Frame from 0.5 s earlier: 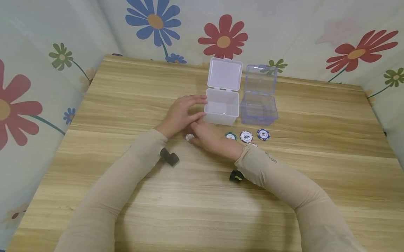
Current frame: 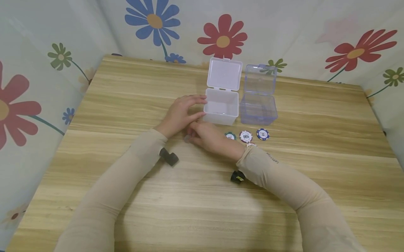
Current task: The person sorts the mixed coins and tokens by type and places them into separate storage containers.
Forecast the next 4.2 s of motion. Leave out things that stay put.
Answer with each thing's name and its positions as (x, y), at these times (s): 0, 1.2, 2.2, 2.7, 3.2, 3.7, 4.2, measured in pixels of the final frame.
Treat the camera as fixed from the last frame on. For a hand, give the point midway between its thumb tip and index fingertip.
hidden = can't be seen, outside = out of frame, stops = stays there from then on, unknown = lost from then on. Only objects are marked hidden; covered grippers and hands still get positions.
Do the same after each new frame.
silver coin: (187, 139) hidden (216, 106) (218, 109) hidden hidden hidden
right hand: (185, 136) (198, 126) (214, 106) stops

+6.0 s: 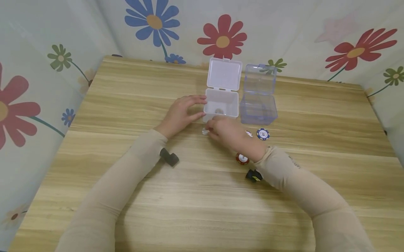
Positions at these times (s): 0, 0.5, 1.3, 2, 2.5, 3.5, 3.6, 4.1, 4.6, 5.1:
silver coin: (205, 131) (205, 131) (205, 133) (205, 134) (206, 133) hidden hidden (214, 107) (218, 110) hidden
right hand: (203, 131) (202, 131) (202, 132) (201, 133) (201, 134) (206, 119) (206, 116) (209, 106) (213, 108) (213, 111)

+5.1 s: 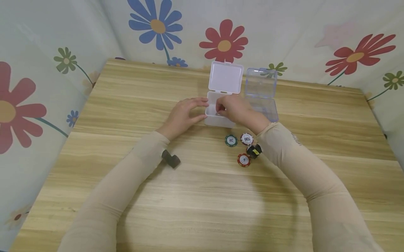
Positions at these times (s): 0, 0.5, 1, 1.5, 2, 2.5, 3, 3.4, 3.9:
right hand: (214, 113) (215, 112) (216, 111) (215, 110) (215, 108) (217, 110) (225, 109) (240, 108) (259, 109)

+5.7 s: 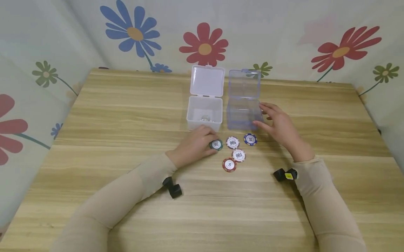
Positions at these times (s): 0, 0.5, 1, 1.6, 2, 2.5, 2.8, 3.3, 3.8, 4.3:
green 20 poker chip: (216, 145) (215, 146) (215, 146) (221, 141) (223, 133) (228, 123) (234, 117) (238, 113) (238, 117) (235, 123)
left hand: (214, 144) (213, 146) (212, 146) (218, 141) (221, 133) (226, 123) (231, 117) (234, 114) stops

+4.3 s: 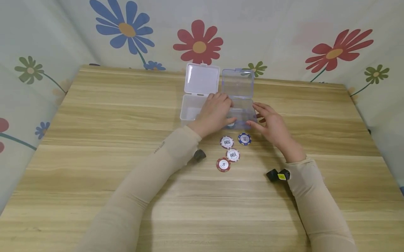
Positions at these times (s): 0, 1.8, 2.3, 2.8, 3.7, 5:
white and purple 500 poker chip: (227, 142) (227, 142) (227, 143) (227, 143) (226, 144) (229, 132)
left hand: (229, 114) (223, 143) (223, 144) (224, 143) (222, 145) (225, 132)

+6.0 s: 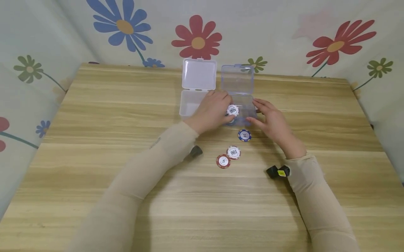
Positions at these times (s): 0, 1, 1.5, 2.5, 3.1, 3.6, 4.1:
white and purple 500 poker chip: (233, 111) (238, 118) stops
left hand: (228, 112) (235, 111) (239, 109) (233, 138) (223, 156) (220, 160) (218, 160)

